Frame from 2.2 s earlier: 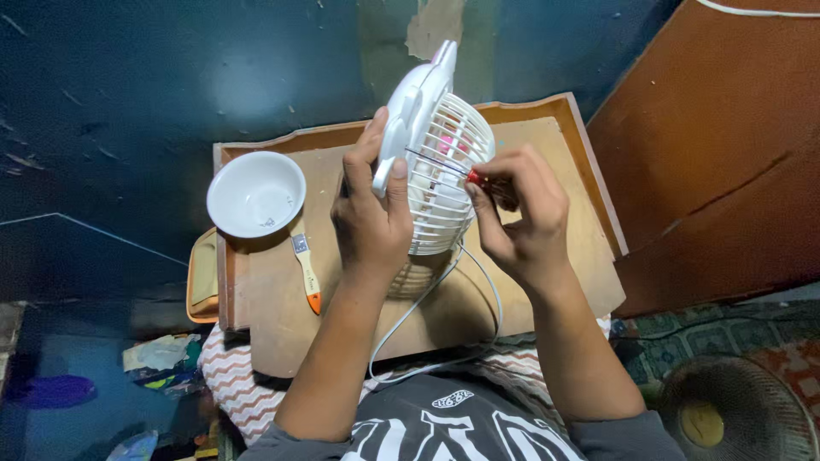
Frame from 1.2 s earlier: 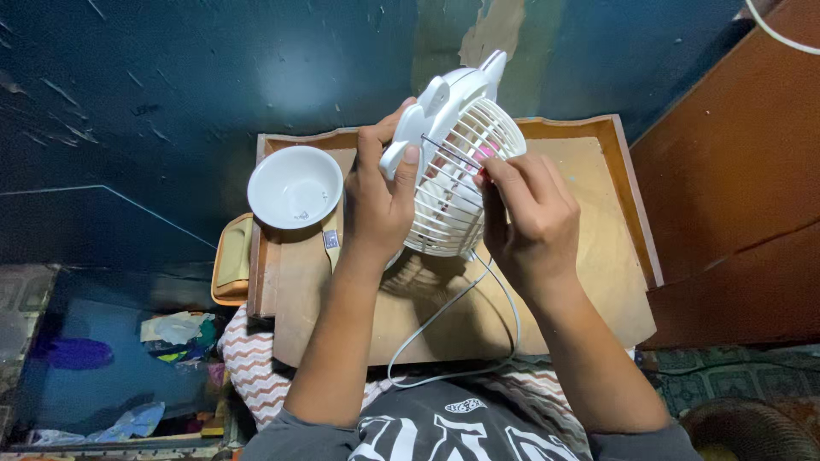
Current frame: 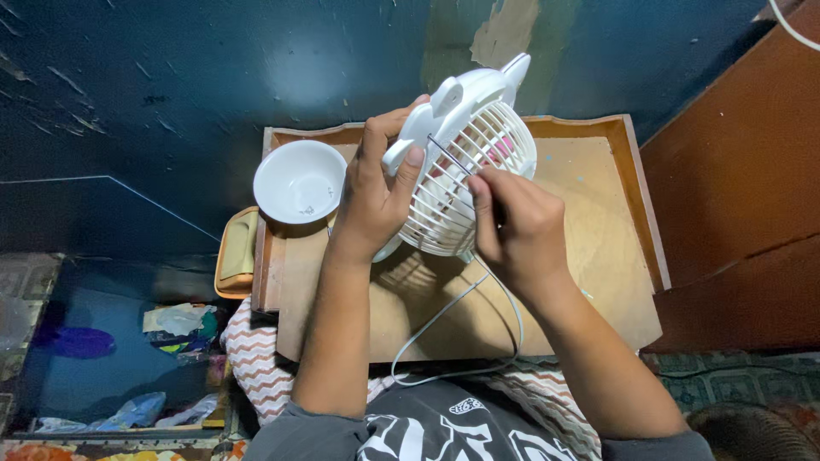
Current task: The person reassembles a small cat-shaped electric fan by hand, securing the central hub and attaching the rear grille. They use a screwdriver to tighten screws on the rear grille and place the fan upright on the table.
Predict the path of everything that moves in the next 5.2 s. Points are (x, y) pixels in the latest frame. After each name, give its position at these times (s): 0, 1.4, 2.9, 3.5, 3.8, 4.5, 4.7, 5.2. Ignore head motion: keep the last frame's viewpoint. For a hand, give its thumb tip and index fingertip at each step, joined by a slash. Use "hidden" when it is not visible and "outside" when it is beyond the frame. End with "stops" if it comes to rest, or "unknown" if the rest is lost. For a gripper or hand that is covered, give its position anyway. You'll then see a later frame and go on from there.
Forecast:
white and pink cat-shaped fan: (465, 160) (456, 163) (468, 167) (488, 177) (487, 179) (473, 172) (474, 167) (477, 178)
red-handled screwdriver: (474, 178) (474, 185) (490, 191) (517, 210) (548, 210) (546, 188) (552, 189) (407, 300)
left hand: (420, 145)/(413, 117) (410, 170)/(399, 143) (433, 171)/(419, 148) (457, 188)/(443, 163) (455, 194)/(444, 171) (443, 209)/(423, 182) (440, 224)/(419, 178) (350, 236)/(356, 237)
right hand: (473, 180)/(474, 175) (477, 176)/(491, 194) (489, 193)/(484, 198) (520, 213)/(525, 207) (554, 206)/(550, 203) (549, 192)/(543, 188) (552, 194)/(548, 188) (412, 304)/(408, 293)

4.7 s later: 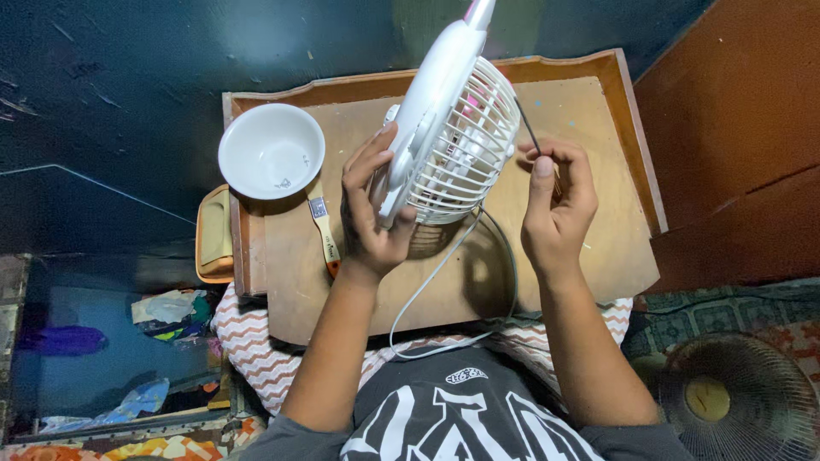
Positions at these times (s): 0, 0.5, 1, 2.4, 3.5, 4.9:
red-handled screwdriver: (539, 154) (385, 287) (335, 272) (345, 260) (341, 260) (481, 259)
left hand: (412, 207)/(384, 153) (317, 222)/(325, 221) (263, 207)/(259, 201) (283, 167)/(286, 167) (276, 156)/(277, 152) (419, 254)/(423, 220)
right hand: (539, 160)/(535, 152) (391, 291)/(386, 280) (343, 276)/(337, 268) (352, 267)/(345, 262) (349, 264)/(339, 258) (443, 260)/(435, 252)

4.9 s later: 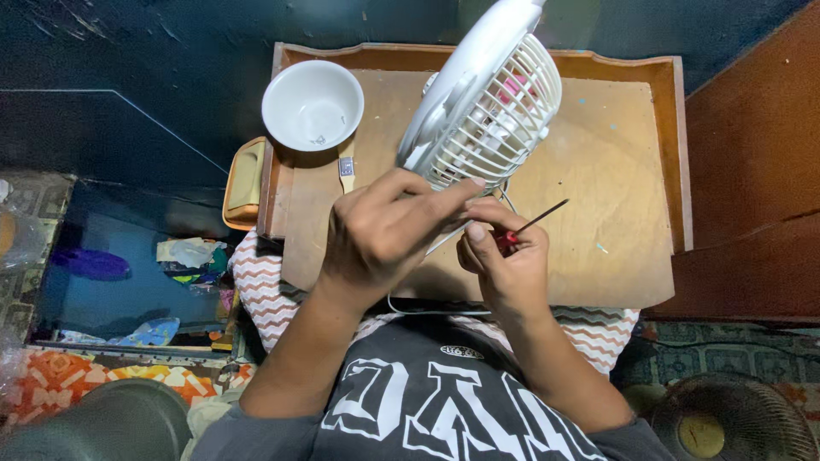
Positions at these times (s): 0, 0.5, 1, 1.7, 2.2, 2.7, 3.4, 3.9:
white and pink cat-shaped fan: (487, 102) (487, 102) (486, 100) (490, 136) (468, 102) (470, 99) (472, 90) (472, 90)
red-handled screwdriver: (514, 234) (560, 214) (597, 180) (660, 177) (604, 166) (591, 164) (628, 169) (629, 186)
left hand: (459, 213)/(471, 177) (497, 215)/(523, 193) (470, 133)/(440, 79) (436, 114)/(428, 87) (427, 117)/(412, 81) (447, 133)/(426, 100) (587, 197)/(607, 179) (581, 137)/(584, 111)
right hand: (475, 229)/(468, 221) (527, 202)/(517, 193) (566, 152)/(564, 153) (608, 141)/(616, 144) (566, 140)/(572, 142) (554, 142)/(562, 147) (596, 148)/(600, 152) (600, 168)/(602, 171)

